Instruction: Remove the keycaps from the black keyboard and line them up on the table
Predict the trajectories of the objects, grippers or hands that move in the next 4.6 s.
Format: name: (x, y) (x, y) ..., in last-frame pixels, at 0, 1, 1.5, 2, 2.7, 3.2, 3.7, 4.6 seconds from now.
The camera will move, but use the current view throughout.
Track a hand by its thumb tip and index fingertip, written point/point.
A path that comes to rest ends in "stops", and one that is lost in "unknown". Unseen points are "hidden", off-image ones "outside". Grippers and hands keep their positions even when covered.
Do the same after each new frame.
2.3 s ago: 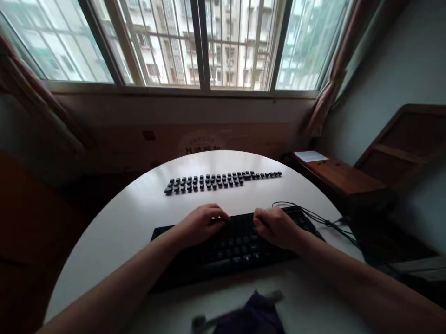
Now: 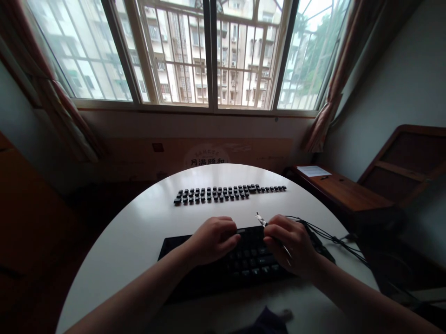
metal keycap puller with black handle: (273, 235) (268, 253) hidden hidden hidden hidden hidden (289, 210)
wide black keycap: (236, 233) (242, 243) (258, 187) (255, 193) stops
left hand: (241, 238)/(231, 245) (246, 246)/(238, 252) (237, 239)/(235, 245) (236, 241)/(235, 246) (235, 242)/(235, 245) (235, 242)/(235, 246) (235, 243)/(235, 246) (229, 234)/(228, 238)
right hand: (267, 237)/(268, 243) (252, 244)/(245, 241) (260, 190)/(258, 188) (257, 196)/(253, 192) (255, 195)/(252, 193) (255, 195)/(253, 192) (261, 166)/(256, 173) (284, 209)/(282, 213)

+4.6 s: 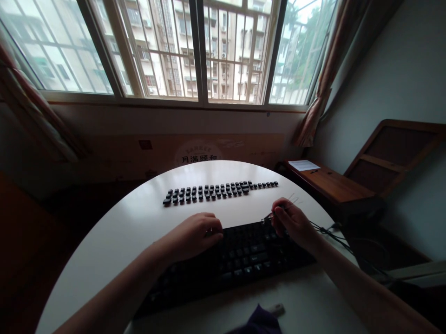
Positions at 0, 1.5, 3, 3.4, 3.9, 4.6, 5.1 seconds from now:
metal keycap puller with black handle: (280, 209) (278, 224) (285, 238) (267, 265) (267, 261) (272, 256) (280, 228)
small black keycap: hidden hidden (259, 229) (241, 242) (237, 236) (250, 250) (259, 225)
left hand: (220, 236)/(219, 240) (204, 225)/(185, 233) (212, 231)/(201, 234) (243, 249)/(235, 252) (237, 242)/(228, 247) (250, 253)/(243, 260) (246, 246)/(243, 248)
right hand: (276, 207)/(274, 211) (267, 227)/(271, 233) (276, 238)/(275, 241) (265, 274)/(262, 277) (261, 264)/(264, 272) (260, 255)/(253, 244) (263, 227)/(259, 221)

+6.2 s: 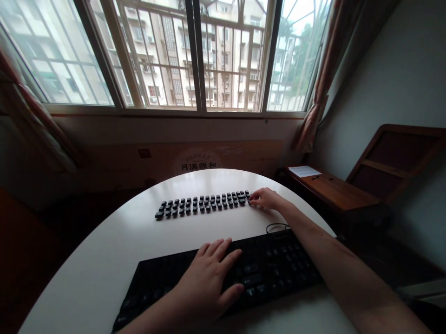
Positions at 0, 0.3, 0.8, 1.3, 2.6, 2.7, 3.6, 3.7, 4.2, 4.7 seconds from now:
metal keycap puller with black handle: hidden hidden hidden hidden (286, 234) (286, 233) (283, 237) (283, 237) (282, 239) (280, 244)
right hand: (252, 204)/(250, 203) (252, 203)/(249, 201) (251, 202)/(249, 200) (253, 184)/(253, 185) (278, 225)/(278, 234) (284, 224)/(280, 231) (277, 232)/(278, 243) (277, 231)/(277, 243) (276, 233)/(275, 243) (273, 240)/(274, 250)

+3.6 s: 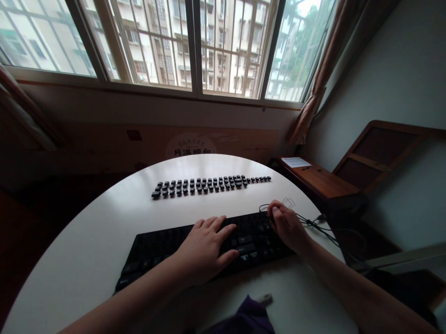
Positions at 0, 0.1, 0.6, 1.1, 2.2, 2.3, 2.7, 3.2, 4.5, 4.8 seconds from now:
metal keycap puller with black handle: (277, 213) (277, 213) (275, 215) (274, 219) (265, 259) (263, 257) (267, 244) (260, 259) hidden hidden
small black keycap: hidden hidden hidden hidden (242, 239) (240, 237) (231, 229) (242, 248) (254, 186) (254, 187)
right hand: (271, 209)/(271, 219) (271, 208)/(271, 219) (270, 210)/(269, 219) (267, 216)/(267, 224) (266, 268)/(263, 276) (264, 271)/(261, 277) (264, 248)/(262, 256) (253, 252)/(245, 248) (257, 189)/(252, 185) (256, 190)/(254, 188)

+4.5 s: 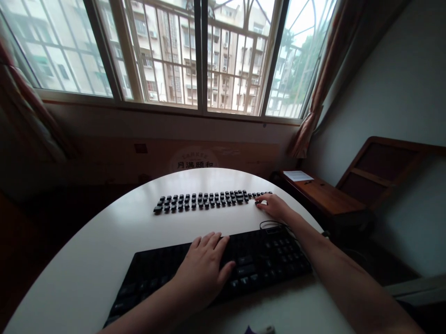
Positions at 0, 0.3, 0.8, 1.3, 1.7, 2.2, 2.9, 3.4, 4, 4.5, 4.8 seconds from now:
metal keycap puller with black handle: hidden hidden hidden hidden hidden (279, 225) (285, 229) (281, 229) (282, 235) stops
right hand: (259, 205)/(254, 200) (259, 206)/(256, 203) (256, 202)/(252, 199) (258, 203)/(251, 198) (262, 193)/(255, 191) (276, 216)/(267, 223) (277, 225)/(277, 230) (273, 224)/(274, 230) (273, 231)/(273, 238) (277, 229)/(276, 235) (277, 229)/(276, 235)

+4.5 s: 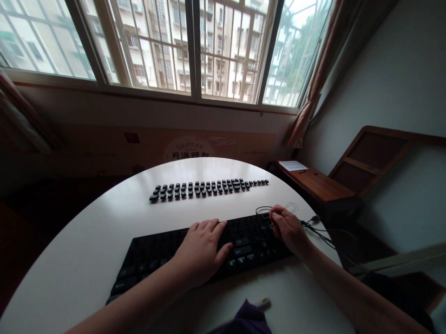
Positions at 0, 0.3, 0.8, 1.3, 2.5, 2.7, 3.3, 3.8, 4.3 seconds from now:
metal keycap puller with black handle: (279, 219) (279, 219) (285, 217) (262, 260) (263, 259) (276, 245) (264, 269) (261, 263) (270, 181)
small black keycap: hidden hidden (271, 226) (239, 242) (238, 241) (231, 235) (245, 255) (243, 256) (259, 182)
right hand: (272, 214)/(271, 220) (272, 214)/(271, 220) (278, 213)/(277, 221) (265, 273)/(258, 277) (263, 270)/(259, 272) (273, 249)/(271, 256) (254, 262)/(245, 255) (252, 261)/(246, 256) (259, 186)/(258, 184)

